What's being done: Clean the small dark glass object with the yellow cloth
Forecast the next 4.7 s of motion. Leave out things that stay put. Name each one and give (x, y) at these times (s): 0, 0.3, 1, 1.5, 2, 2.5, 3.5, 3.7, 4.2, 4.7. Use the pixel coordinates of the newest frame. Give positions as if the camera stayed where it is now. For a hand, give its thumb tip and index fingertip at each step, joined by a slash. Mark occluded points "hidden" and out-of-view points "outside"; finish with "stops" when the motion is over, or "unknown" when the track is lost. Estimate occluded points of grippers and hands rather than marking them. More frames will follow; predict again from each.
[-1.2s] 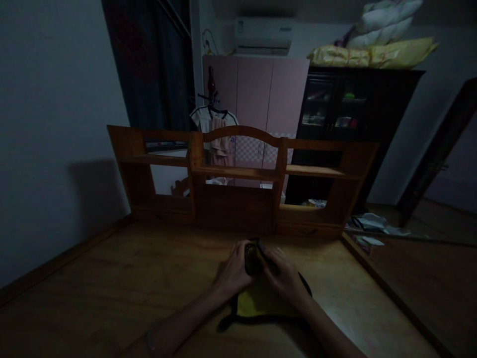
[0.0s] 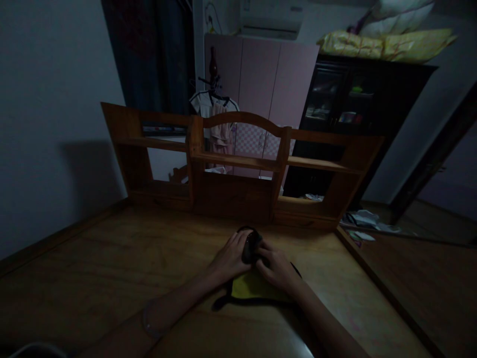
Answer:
yellow cloth with black edging: (259, 279) (258, 279) (259, 281) (261, 279) (261, 279) (261, 279) (260, 280) (262, 280) (261, 280) (268, 286)
left hand: (253, 262)/(256, 234) (251, 259)/(251, 231) (256, 266)/(255, 236) (255, 265)/(254, 234) (254, 266)/(253, 234) (254, 267)/(253, 234) (254, 268)/(254, 235) (257, 270)/(257, 237) (258, 272)/(257, 238) (260, 276)/(263, 242)
right hand: (260, 261)/(252, 257) (260, 263)/(250, 252) (264, 264)/(254, 247) (272, 255)/(261, 245) (268, 253)/(257, 246) (268, 250)/(259, 239) (265, 263)/(254, 262) (268, 264)/(253, 263) (266, 263)/(255, 262) (272, 263)/(260, 264)

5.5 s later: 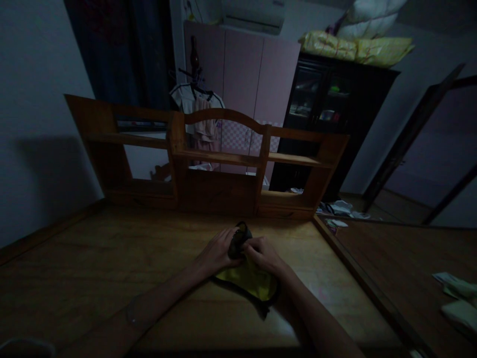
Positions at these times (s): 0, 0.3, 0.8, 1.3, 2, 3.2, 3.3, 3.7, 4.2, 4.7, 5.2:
left hand: (242, 261)/(242, 230) (241, 259)/(242, 230) (242, 258)/(242, 230) (242, 256)/(240, 230) (242, 256)/(239, 230) (243, 264)/(246, 231) (243, 263)/(246, 231) (245, 263)/(245, 232) (245, 264)/(245, 232) (247, 266)/(249, 232) (248, 268)/(251, 232)
right hand: (246, 246)/(248, 257) (246, 245)/(247, 257) (249, 250)/(244, 251) (249, 247)/(239, 238) (245, 242)/(238, 233) (250, 237)/(244, 234) (250, 237)/(244, 233) (252, 237)/(247, 233) (250, 237)/(246, 233) (252, 241)/(245, 231) (252, 243)/(244, 235)

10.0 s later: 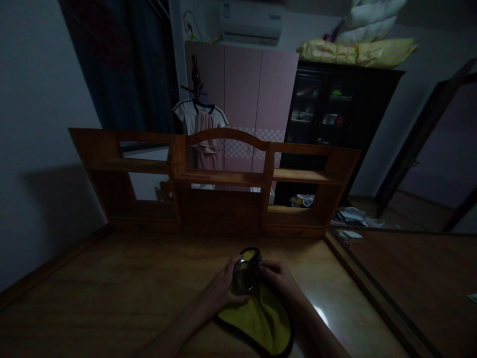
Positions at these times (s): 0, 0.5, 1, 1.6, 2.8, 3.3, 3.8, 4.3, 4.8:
small dark glass dish: (244, 277) (245, 279) (242, 277) (243, 275) (241, 277) (241, 272) (242, 273) (237, 268) (241, 270)
yellow cloth with black edging: (258, 310) (259, 313) (258, 312) (259, 310) (256, 313) (253, 312) (255, 311) (249, 306) (252, 309)
left hand: (247, 300)/(244, 258) (248, 306)/(245, 261) (247, 302)/(243, 261) (248, 302)/(243, 260) (248, 301)/(243, 260) (239, 280)/(246, 256) (238, 284)/(249, 257) (241, 278)/(243, 252) (242, 280)/(247, 253)
right hand: (261, 267)/(256, 267) (260, 269)/(255, 270) (262, 265)/(258, 275) (264, 263)/(262, 275) (254, 278)/(247, 272) (255, 292)/(240, 280) (256, 292)/(244, 289) (250, 296)/(240, 265) (254, 289)/(241, 281)

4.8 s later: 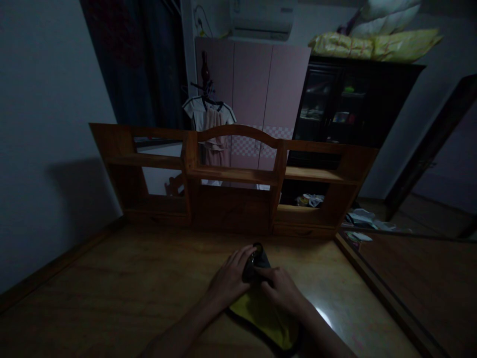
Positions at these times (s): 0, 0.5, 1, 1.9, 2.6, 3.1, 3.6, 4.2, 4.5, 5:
right hand: (265, 286)/(251, 277) (266, 281)/(255, 280) (268, 283)/(254, 266) (278, 262)/(274, 272) (262, 270)/(260, 253) (268, 269)/(262, 255) (268, 272)/(262, 258) (272, 266)/(265, 253) (268, 270)/(262, 257) (271, 274)/(262, 259)

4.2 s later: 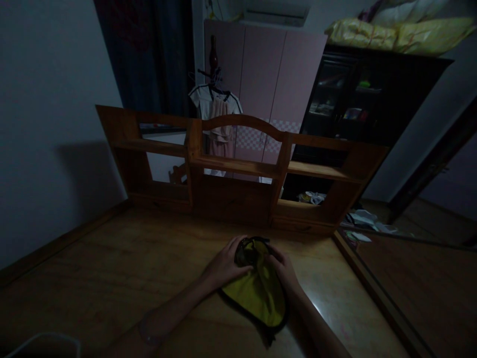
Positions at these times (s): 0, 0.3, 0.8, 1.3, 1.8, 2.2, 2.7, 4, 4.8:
small dark glass dish: (245, 254) (246, 256) (247, 255) (246, 256) (248, 257) (249, 259) (245, 252) (233, 240) (229, 239)
left hand: (252, 269)/(248, 237) (252, 270)/(250, 238) (251, 268)/(249, 237) (252, 269)/(253, 239) (253, 271)/(256, 241) (253, 273)/(255, 240) (250, 267)/(244, 236) (235, 237)/(237, 236) (223, 229)/(234, 234)
right hand: (268, 256)/(262, 244) (264, 260)/(259, 247) (266, 264)/(259, 250) (259, 272)/(249, 258) (266, 266)/(256, 265) (264, 268)/(253, 262) (264, 268)/(254, 250) (270, 262)/(261, 246) (269, 262)/(259, 248)

